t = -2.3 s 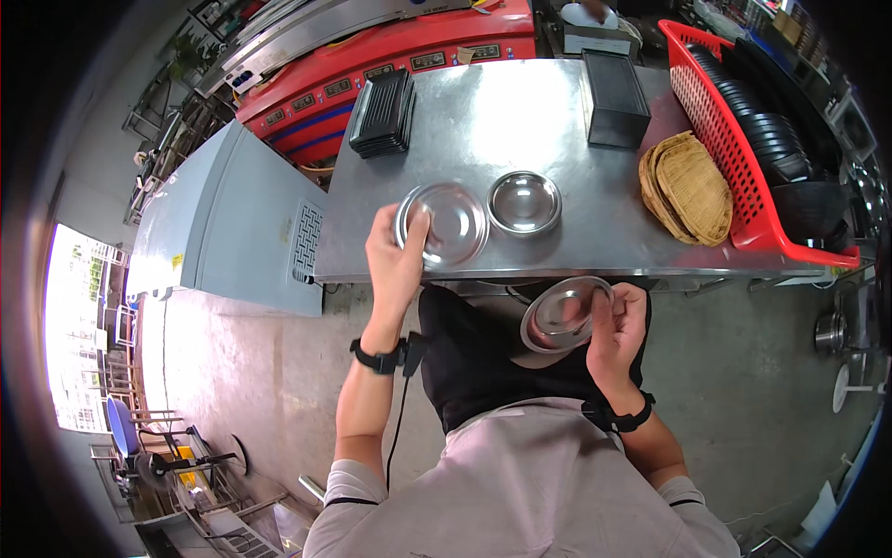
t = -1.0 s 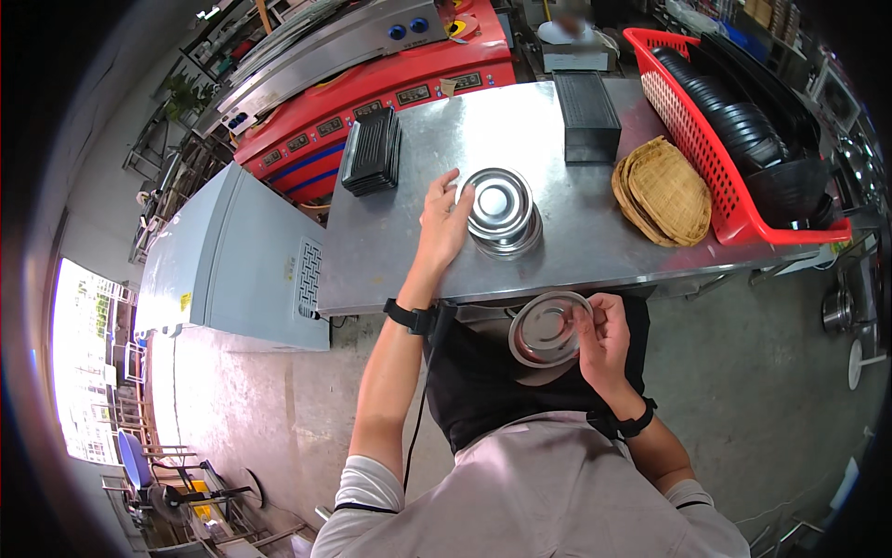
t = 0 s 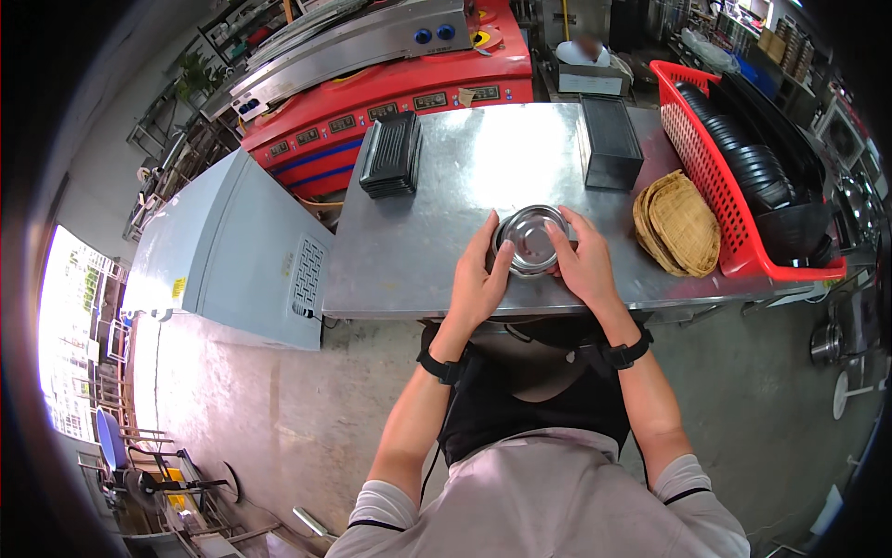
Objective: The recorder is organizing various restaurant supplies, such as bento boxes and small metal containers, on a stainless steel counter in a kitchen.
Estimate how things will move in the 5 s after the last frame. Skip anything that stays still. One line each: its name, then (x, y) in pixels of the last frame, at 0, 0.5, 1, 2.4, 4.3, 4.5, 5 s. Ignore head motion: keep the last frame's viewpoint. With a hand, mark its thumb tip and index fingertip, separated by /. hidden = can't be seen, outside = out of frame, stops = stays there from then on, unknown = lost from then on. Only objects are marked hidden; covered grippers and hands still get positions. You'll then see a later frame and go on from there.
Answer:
stack of small steel dishes: (532, 246) (533, 241) (530, 245) (359, 235) stops
left hand: (505, 243)/(491, 214) (542, 280)/(499, 210) (547, 287)/(503, 207) (407, 240)/(405, 231) (479, 258)/(478, 251) stops
right hand: (552, 226)/(557, 215) (571, 249)/(568, 231) (573, 235)/(567, 219) (552, 248)/(553, 245) (803, 161)/(814, 185) (810, 172)/(814, 169) (747, 213)/(767, 167)

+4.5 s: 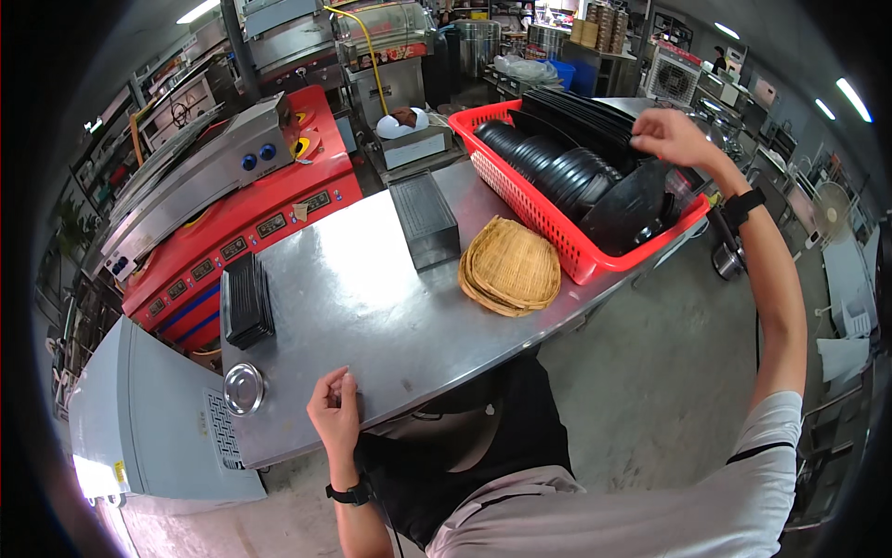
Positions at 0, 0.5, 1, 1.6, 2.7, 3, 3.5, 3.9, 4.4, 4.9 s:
stack of small black rectangular dishes: hidden hidden hidden hidden (383, 394) (443, 415) (446, 418) (414, 399) (312, 347) (300, 361)
left hand: (348, 376)/(346, 371) (349, 377)/(346, 371) (352, 376)/(349, 369) (353, 376)/(350, 369) (340, 393)/(369, 356) (444, 416)/(416, 370) (431, 425)/(426, 378) (383, 394)/(390, 363) (275, 382)/(256, 371) (286, 383)/(281, 374)
right hand: (632, 144)/(636, 137) (578, 220)/(586, 164) (591, 207)/(597, 177) (602, 192)/(618, 165) (427, 464)/(415, 381) (451, 455)/(409, 387) (447, 469)/(431, 382) (413, 448)/(356, 381) (322, 382)/(277, 330) (315, 391)/(281, 342)

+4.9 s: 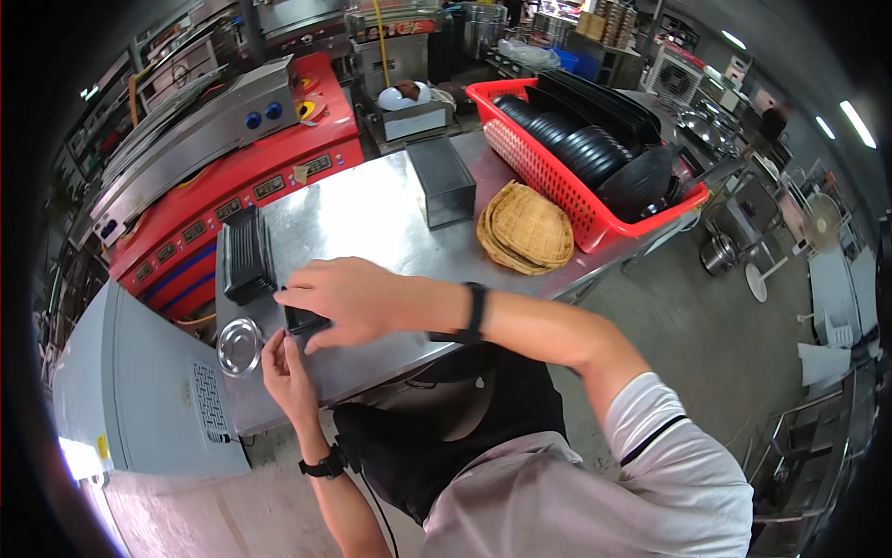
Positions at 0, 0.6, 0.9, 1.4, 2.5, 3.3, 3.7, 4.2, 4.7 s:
black leaf-shaped dish: hidden hidden hidden hidden (391, 304) (395, 280) stops
left hand: (287, 341)/(281, 331) (292, 341)/(280, 332) (292, 341)/(280, 332) (294, 340)/(281, 331) (360, 320)/(351, 301) (356, 302)/(353, 295) (359, 302)/(357, 295) (365, 312)/(363, 303) (373, 330)/(366, 322)
right hand: (324, 344)/(290, 290) (674, 168)/(682, 160) (670, 185)/(678, 179) (670, 177)/(673, 181) (417, 297)/(406, 298) (583, 217)/(587, 195) (646, 134)/(662, 155) (660, 148)/(676, 162) (665, 162)/(660, 164)

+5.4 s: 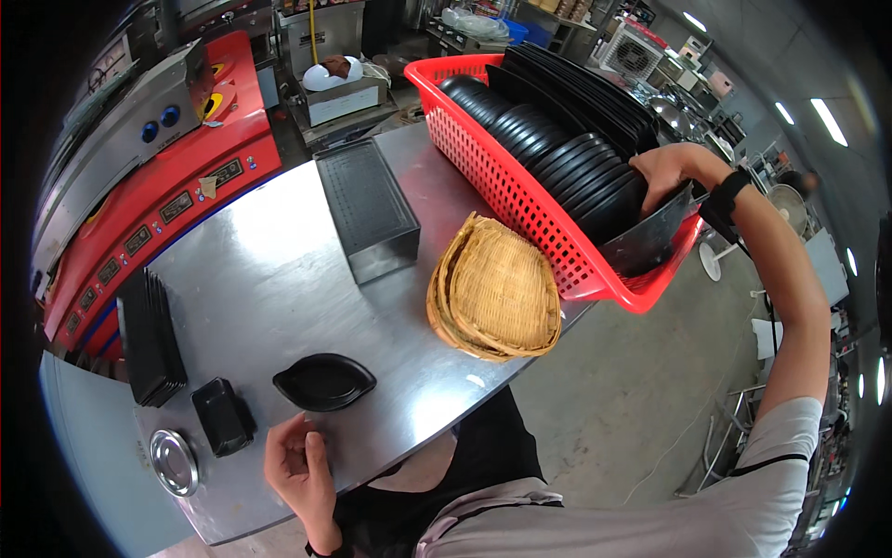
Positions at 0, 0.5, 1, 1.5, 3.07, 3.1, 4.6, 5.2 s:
small black rectangular dish: hidden hidden hidden hidden (422, 501) (426, 505) (401, 516) (226, 419)
small black rectangular dish: hidden hidden hidden hidden hidden hidden (377, 526) (310, 524)
left hand: (312, 432)/(301, 418) (319, 429)/(309, 415) (320, 428)/(311, 414) (317, 424)/(309, 412) outside/(343, 447) outside/(342, 453) (367, 521)/(353, 459) (278, 537)/(279, 485)
right hand: (647, 219)/(642, 186) (646, 215)/(659, 201) (656, 190)/(668, 180) (646, 194)/(658, 180) (448, 543)/(435, 454) (444, 544)/(439, 458) (419, 548)/(345, 503) (256, 462)/(184, 362)

